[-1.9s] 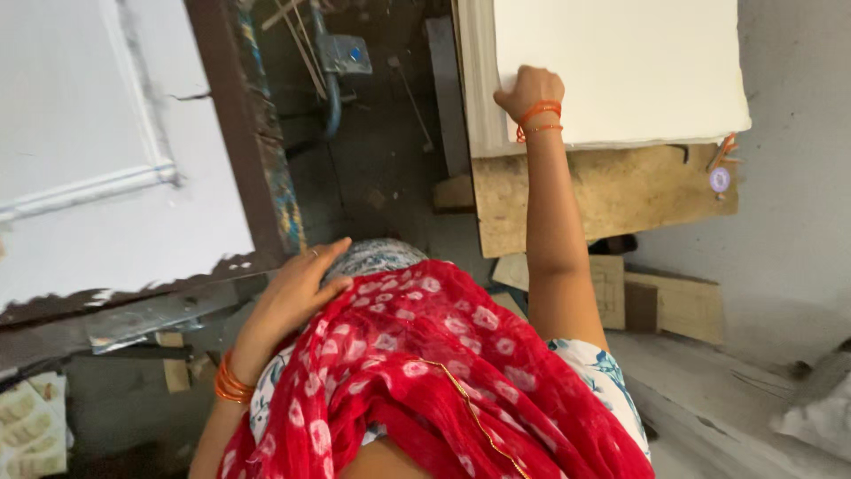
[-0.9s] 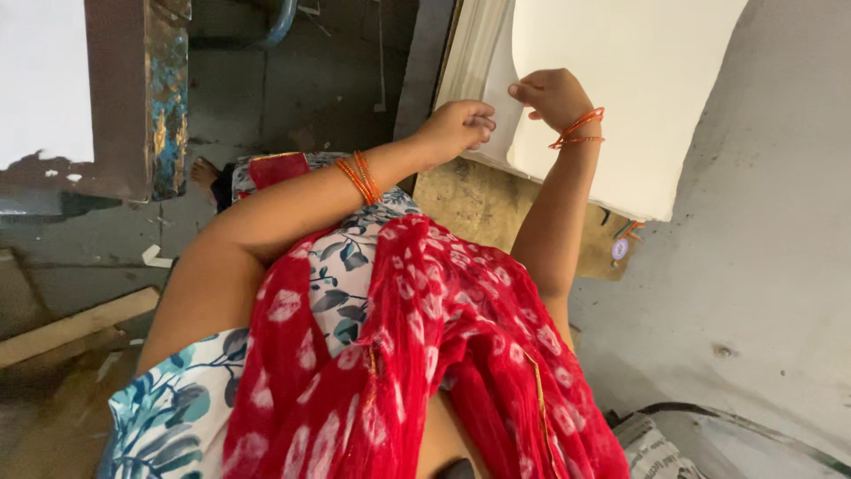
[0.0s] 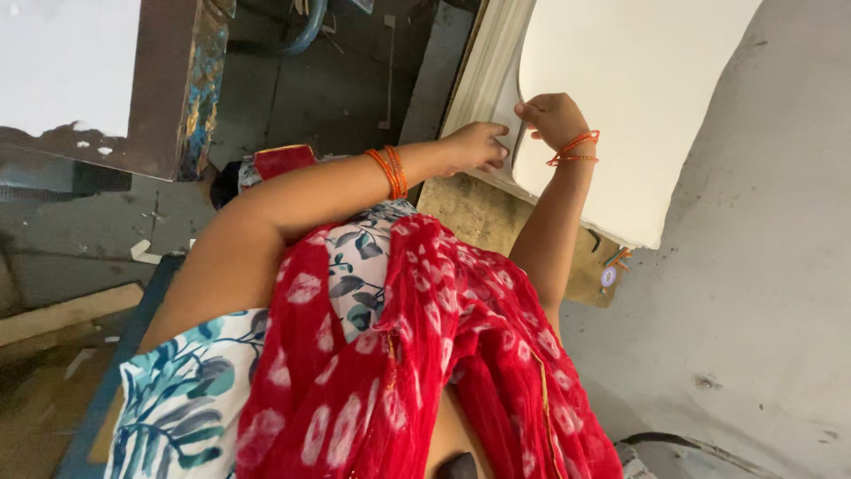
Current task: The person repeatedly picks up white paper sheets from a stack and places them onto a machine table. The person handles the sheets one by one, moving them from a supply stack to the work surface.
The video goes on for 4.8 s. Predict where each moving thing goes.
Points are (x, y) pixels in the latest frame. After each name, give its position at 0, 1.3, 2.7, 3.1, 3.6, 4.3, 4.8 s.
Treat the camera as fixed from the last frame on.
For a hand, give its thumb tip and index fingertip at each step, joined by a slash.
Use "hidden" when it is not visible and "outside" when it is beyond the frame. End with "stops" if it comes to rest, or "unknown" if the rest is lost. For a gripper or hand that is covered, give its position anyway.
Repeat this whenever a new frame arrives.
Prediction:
white paper sheet: (630, 96) (588, 51) outside outside outside outside outside
left hand: (504, 151)/(507, 131) (444, 129)/(458, 112) outside outside outside outside (62, 71)/(63, 51)
right hand: (517, 105)/(523, 119) (605, 214)/(603, 210) outside outside outside outside outside

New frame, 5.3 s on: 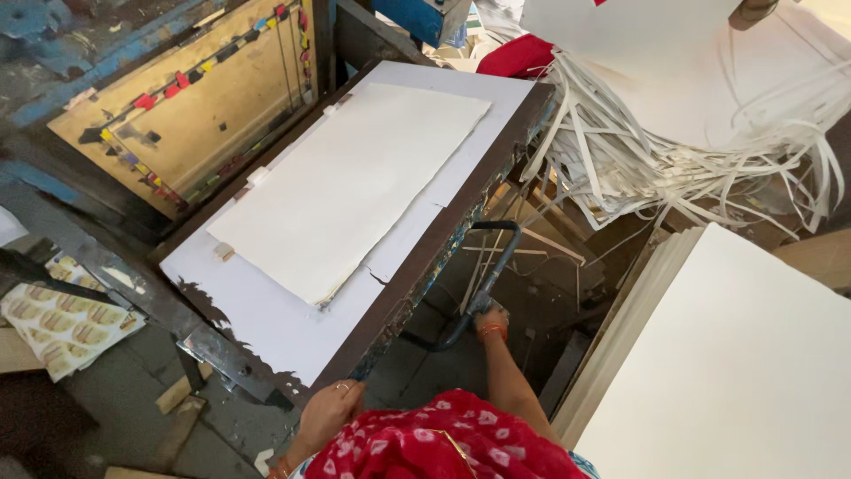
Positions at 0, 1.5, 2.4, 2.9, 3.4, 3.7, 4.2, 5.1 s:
white paper sheet: (731, 379) (731, 379) (731, 379) (731, 379) (731, 379) (731, 379) (778, 454) (767, 414)
left hand: (358, 408)/(363, 387) (369, 432)/(376, 414) (360, 432)/(364, 414) (368, 425)/(370, 416) (469, 419)/(476, 413) (494, 439)/(499, 435) (500, 431)/(509, 424) (663, 475)/(673, 460)
right hand: (470, 312)/(491, 302) (459, 332)/(483, 309) (457, 322)/(482, 299) (453, 322)/(478, 299) (534, 369)/(544, 357) (645, 414)/(681, 432) (671, 416)/(679, 424) (654, 428)/(663, 434)

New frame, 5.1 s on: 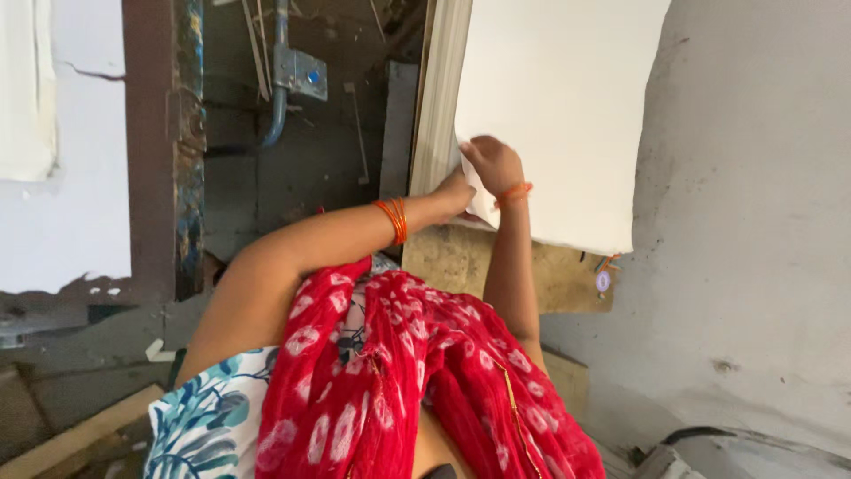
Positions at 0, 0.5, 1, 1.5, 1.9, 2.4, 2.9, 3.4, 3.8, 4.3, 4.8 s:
white paper sheet: (558, 106) (562, 97) (575, 97) (565, 95) (514, 128) outside hidden hidden hidden hidden hidden
white paper sheet: hidden hidden hidden (597, 63) (597, 63) (597, 63) (597, 63) (597, 63) (597, 63) (597, 63) (532, 98)
left hand: (477, 186)/(484, 168) (371, 182)/(373, 168) (353, 180)/(353, 157) (354, 178)/(358, 174) (355, 158)/(357, 149) outside outside outside outside unknown
right hand: (467, 149)/(474, 149) (572, 231)/(583, 231) (547, 224)/(566, 225) (569, 218)/(574, 215) (553, 227)/(558, 213) (482, 142)/(492, 117) outside (117, 66)/(113, 14) (119, 73)/(109, 25) (417, 90)/(456, 86) (419, 104)/(437, 102)

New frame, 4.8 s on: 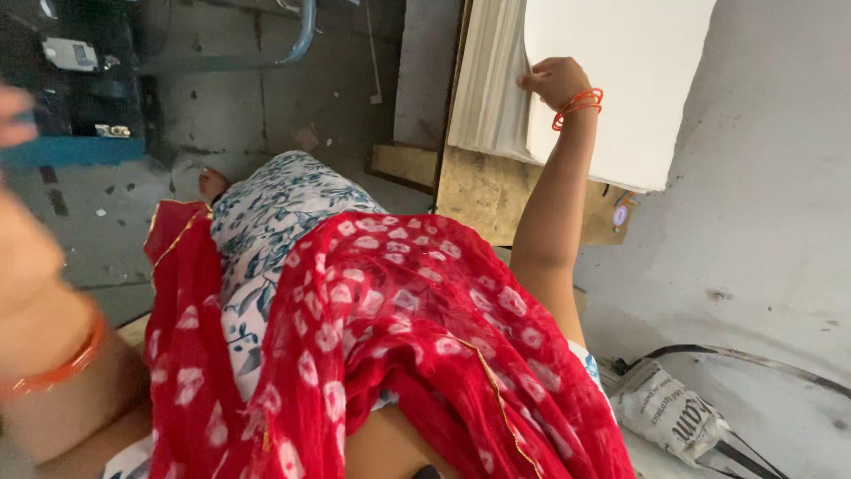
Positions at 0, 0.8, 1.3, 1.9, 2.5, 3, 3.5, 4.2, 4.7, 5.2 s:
white paper sheet: (618, 80) (633, 7) (533, 16) outside hidden hidden hidden hidden hidden hidden
white paper sheet: hidden hidden (642, 3) (642, 3) (642, 3) (642, 3) (607, 82) (620, 46) (557, 18) outside
right hand: (522, 82)/(534, 79) (559, 101)/(572, 80) (556, 190)/(557, 177) outside outside (493, 86)/(525, 85) (510, 55)/(517, 57) (531, 43)/(529, 49) (604, 171)/(624, 167) (506, 75)/(528, 37)

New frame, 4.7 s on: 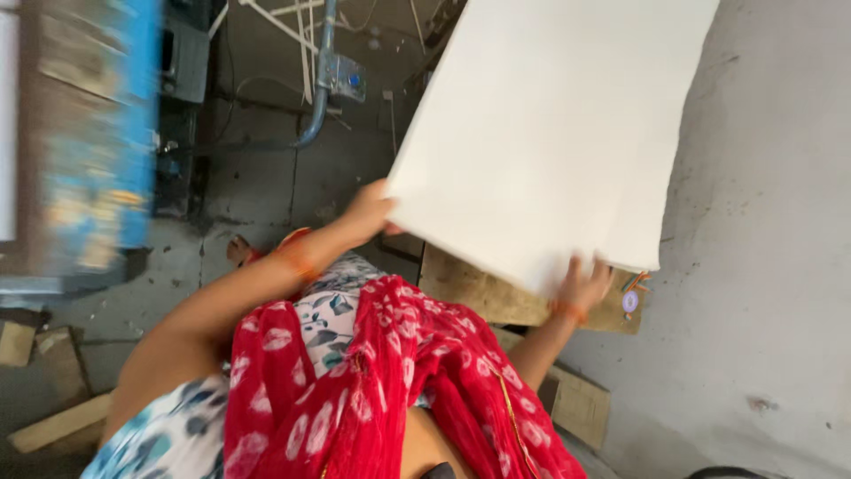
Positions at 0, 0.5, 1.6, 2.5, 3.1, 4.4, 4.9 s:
white paper sheet: (532, 126) outside outside (584, 27) (503, 67) outside (70, 61)
left hand: (399, 205)/(413, 196) (49, 38)/outside outside outside/(284, 0) (350, 61)/(352, 59) outside unknown
right hand: (569, 251)/(590, 247) (453, 166)/(472, 138) (356, 35)/(346, 2) (599, 263)/(619, 232) (522, 243)/(539, 221) (210, 112)/(211, 80) (465, 132)/(495, 137)

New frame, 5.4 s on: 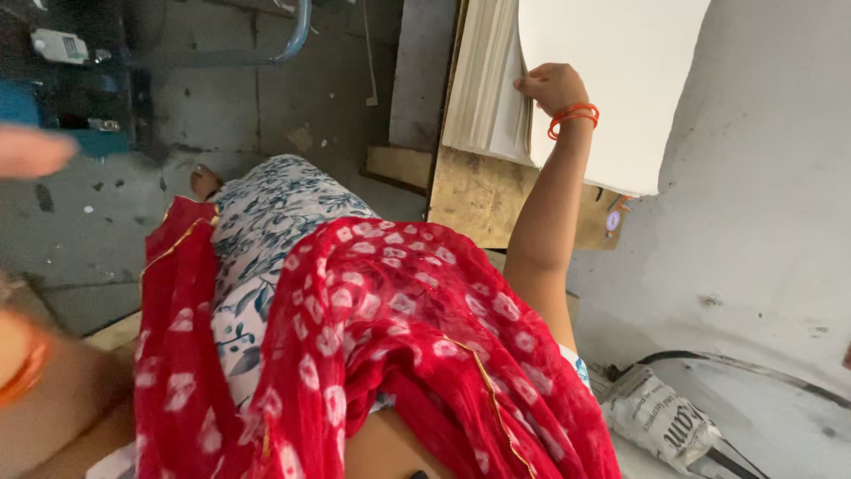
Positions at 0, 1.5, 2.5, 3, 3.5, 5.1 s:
white paper sheet: (612, 82) outside outside outside stops
white paper sheet: hidden outside outside outside (604, 79) outside
left hand: (124, 106)/(93, 39) (395, 62)/(411, 13) outside unknown
right hand: (520, 84)/(529, 84) (573, 176)/(578, 157) outside (480, 58)/(505, 54) (500, 47)/(512, 48) (510, 109)/(529, 80)

